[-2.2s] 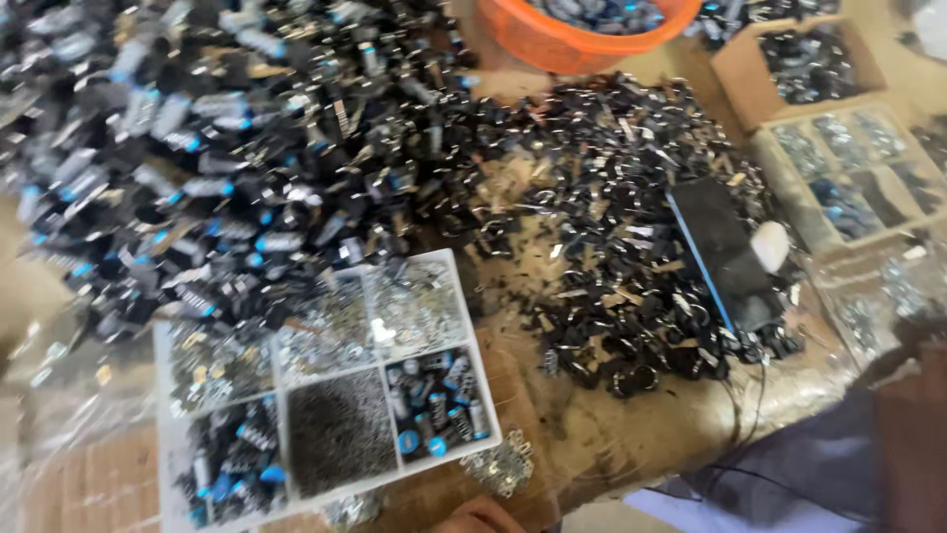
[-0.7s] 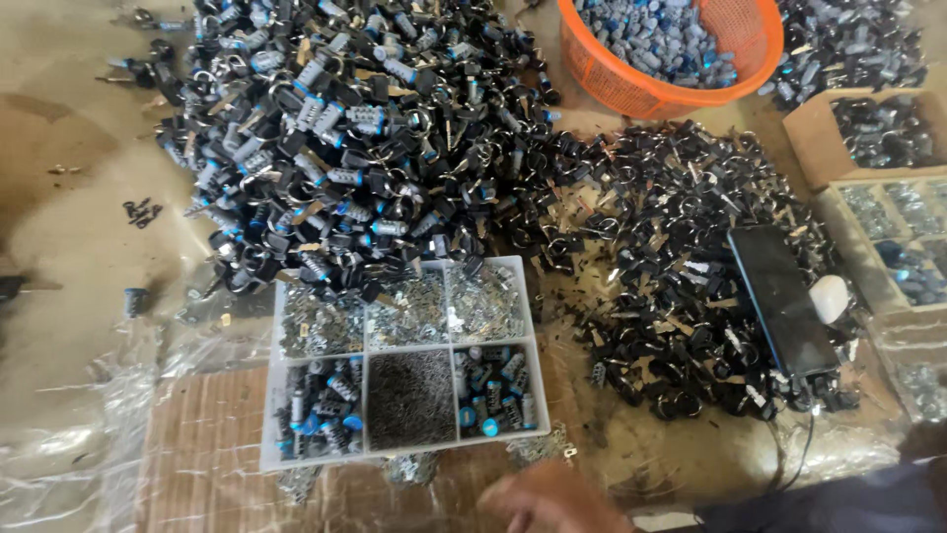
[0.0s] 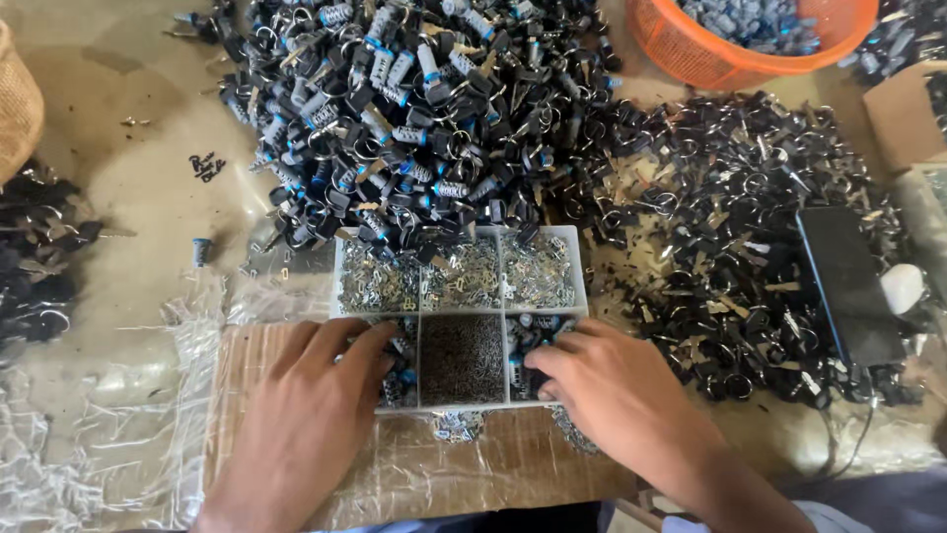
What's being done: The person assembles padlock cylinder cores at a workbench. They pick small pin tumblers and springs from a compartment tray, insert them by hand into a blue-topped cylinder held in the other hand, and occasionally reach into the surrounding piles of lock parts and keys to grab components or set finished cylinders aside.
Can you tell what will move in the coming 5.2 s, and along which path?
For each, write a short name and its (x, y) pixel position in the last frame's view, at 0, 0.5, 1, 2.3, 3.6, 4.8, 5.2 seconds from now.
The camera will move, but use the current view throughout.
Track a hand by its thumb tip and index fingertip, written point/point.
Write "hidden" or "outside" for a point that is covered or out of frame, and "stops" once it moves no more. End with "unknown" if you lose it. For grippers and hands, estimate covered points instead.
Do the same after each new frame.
grey lock cylinder with blue top: hidden hidden (508, 343) (510, 368) (509, 367) (510, 368) (516, 352)
left hand: (384, 372)/(387, 328) (443, 371)/(449, 361) (473, 369)/(464, 356) (491, 368)/(482, 360) (484, 368)/(480, 356) (484, 374)/(476, 360) (479, 361)/(465, 347)
right hand: (554, 384)/(536, 361) (566, 396)/(550, 354) (522, 331)/(522, 301) (510, 392)/(514, 349) (514, 381)/(514, 342) (513, 385)/(518, 350) (516, 371)/(522, 329)

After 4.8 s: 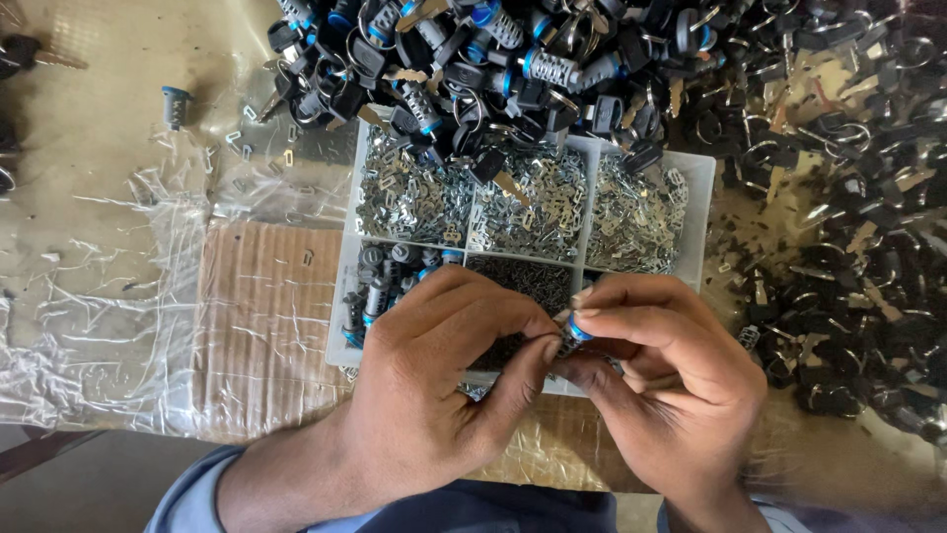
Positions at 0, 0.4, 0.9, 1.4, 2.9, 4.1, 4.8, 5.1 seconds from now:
grey lock cylinder with blue top: (573, 335) (587, 317) (582, 327) (573, 318) (558, 331) (568, 341) (580, 317) (571, 335)
left hand: (543, 346)/(537, 329) (536, 321)/(521, 302) (555, 351)/(553, 329) (549, 337)/(531, 310) (530, 346)/(532, 324) (538, 348)/(520, 322) (541, 336)/(537, 317) (542, 345)/(536, 328)
right hand: (572, 354)/(591, 316) (580, 339)/(603, 290) (578, 348)/(603, 308) (571, 337)/(590, 295) (559, 353)/(571, 315) (561, 355)/(585, 321) (573, 338)/(602, 294) (569, 351)/(595, 321)

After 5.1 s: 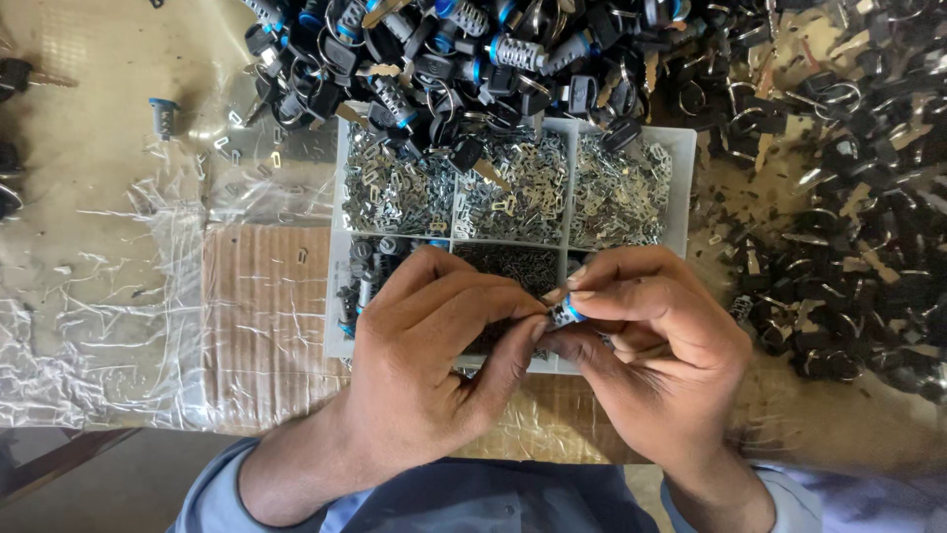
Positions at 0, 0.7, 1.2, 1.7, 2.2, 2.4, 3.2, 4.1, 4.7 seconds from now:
grey lock cylinder with blue top: (561, 314) (573, 295) (617, 496) (602, 513) (569, 491) (583, 501) (760, 525) (707, 482) outside
pair of black-headed keys on a ring: hidden hidden hidden hidden (464, 459) (370, 461) hidden (679, 434) (679, 434)
left hand: (531, 325)/(523, 309) (519, 304)/(515, 282) (619, 421)/(614, 399) (850, 258)/(922, 231) (466, 500)/(467, 464) (372, 461)/(357, 443) outside/(587, 531) (484, 463)/(497, 449) (579, 445)/(575, 402)
right hand: (561, 329)/(583, 299) (563, 313)/(588, 268) (598, 524)/(635, 485) outside/(619, 511) (554, 524)/(583, 489) (571, 524)/(603, 497) outside/(793, 503) (681, 506)/(741, 477) outside/(642, 528)

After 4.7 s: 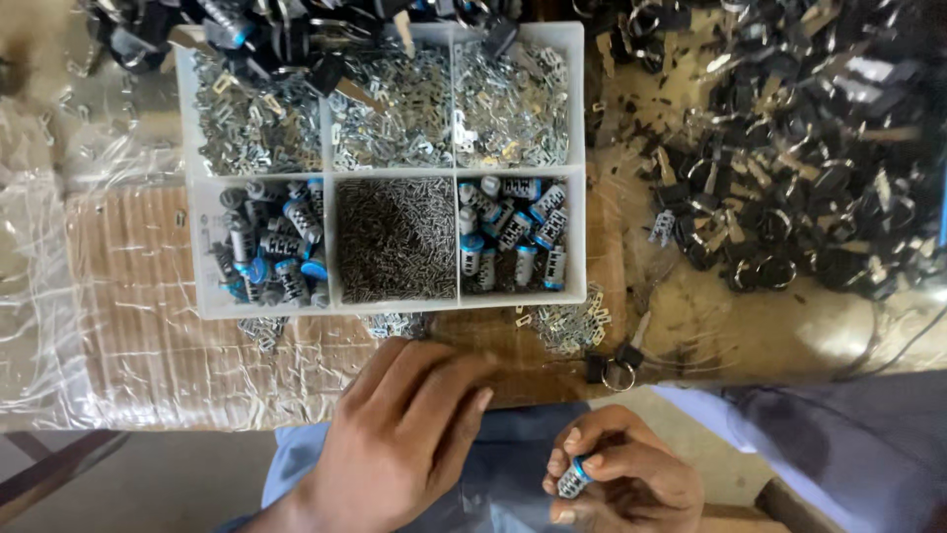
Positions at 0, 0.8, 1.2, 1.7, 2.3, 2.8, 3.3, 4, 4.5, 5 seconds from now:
grey lock cylinder with blue top: (573, 477) (528, 470) (515, 453) (482, 468) (521, 474) (514, 457) (489, 481) (515, 449) (521, 441) (469, 452)
left hand: (508, 388)/(499, 344) (434, 457)/(453, 418) (485, 459)/(486, 443) (432, 456)/(423, 417) (428, 432)/(421, 372) (423, 442)/(417, 430) (466, 509)/(472, 479) (427, 451)/(420, 433) (475, 471)/(486, 460) (349, 392)/(293, 326)
right hand: (562, 507)/(591, 466) (514, 497)/(541, 457) (506, 477)/(519, 427) (475, 495)/(478, 444) (510, 496)/(524, 444) (502, 491)/(525, 426) (482, 505)/(489, 457) (500, 484)/(524, 423) (515, 470)/(525, 424) (476, 483)/(478, 429)

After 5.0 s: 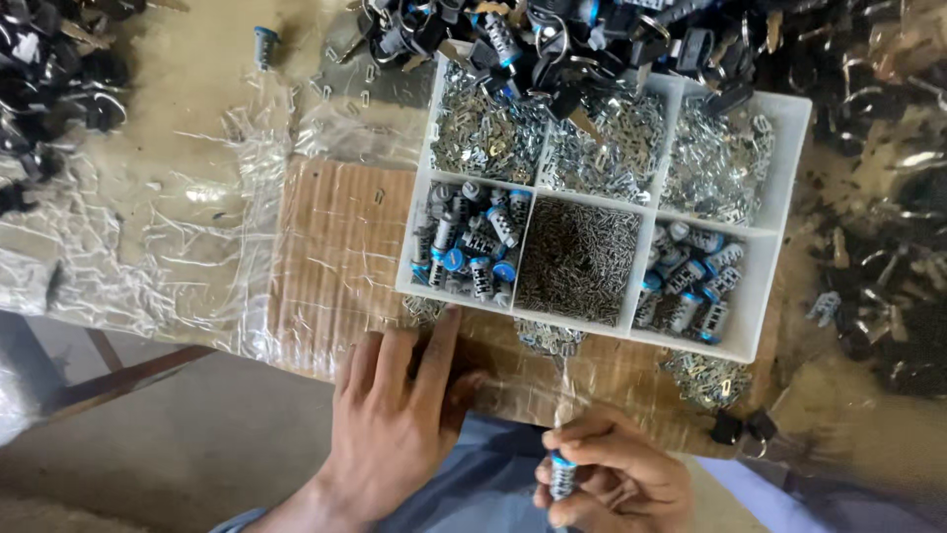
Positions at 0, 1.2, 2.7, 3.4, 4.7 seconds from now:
grey lock cylinder with blue top: (561, 477) (567, 496) (598, 476) (581, 483) (656, 495)
left hand: (467, 389)/(442, 317) (448, 393)/(432, 339) (563, 484)/(565, 476) (500, 437)/(480, 385) (506, 398)/(527, 364)
right hand: (561, 510)/(575, 457) (556, 520)/(572, 471) (583, 505)/(613, 452) (565, 517)/(588, 456) (640, 531)/(682, 474)

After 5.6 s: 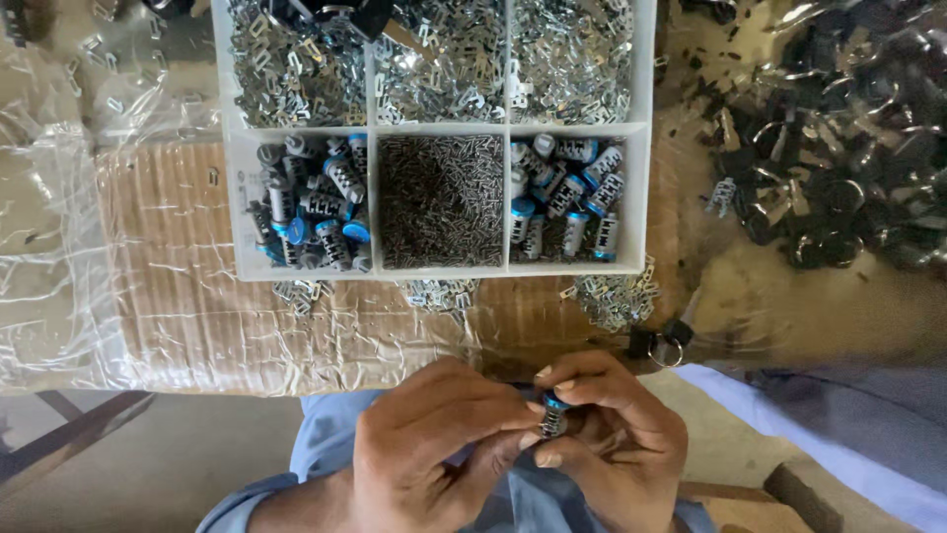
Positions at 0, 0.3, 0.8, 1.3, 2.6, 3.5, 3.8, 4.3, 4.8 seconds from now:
grey lock cylinder with blue top: (552, 416) (546, 414) (524, 408) (507, 447) (574, 440) (542, 410) (540, 407) (538, 406) (599, 401)
left hand: (525, 435)/(521, 421) (490, 424)/(506, 408) (504, 429)/(499, 417) (503, 472)/(508, 425) (523, 387)/(552, 322) (462, 398)/(468, 384) (466, 416)/(463, 408) (496, 432)/(507, 419) (545, 463)/(539, 401)
right hand: (538, 452)/(562, 390) (530, 445)/(558, 390) (510, 443)/(536, 386) (505, 472)/(519, 419) (559, 469)/(592, 417) (528, 437)/(555, 384) (528, 437)/(552, 384) (521, 445)/(551, 388) (536, 462)/(553, 423)

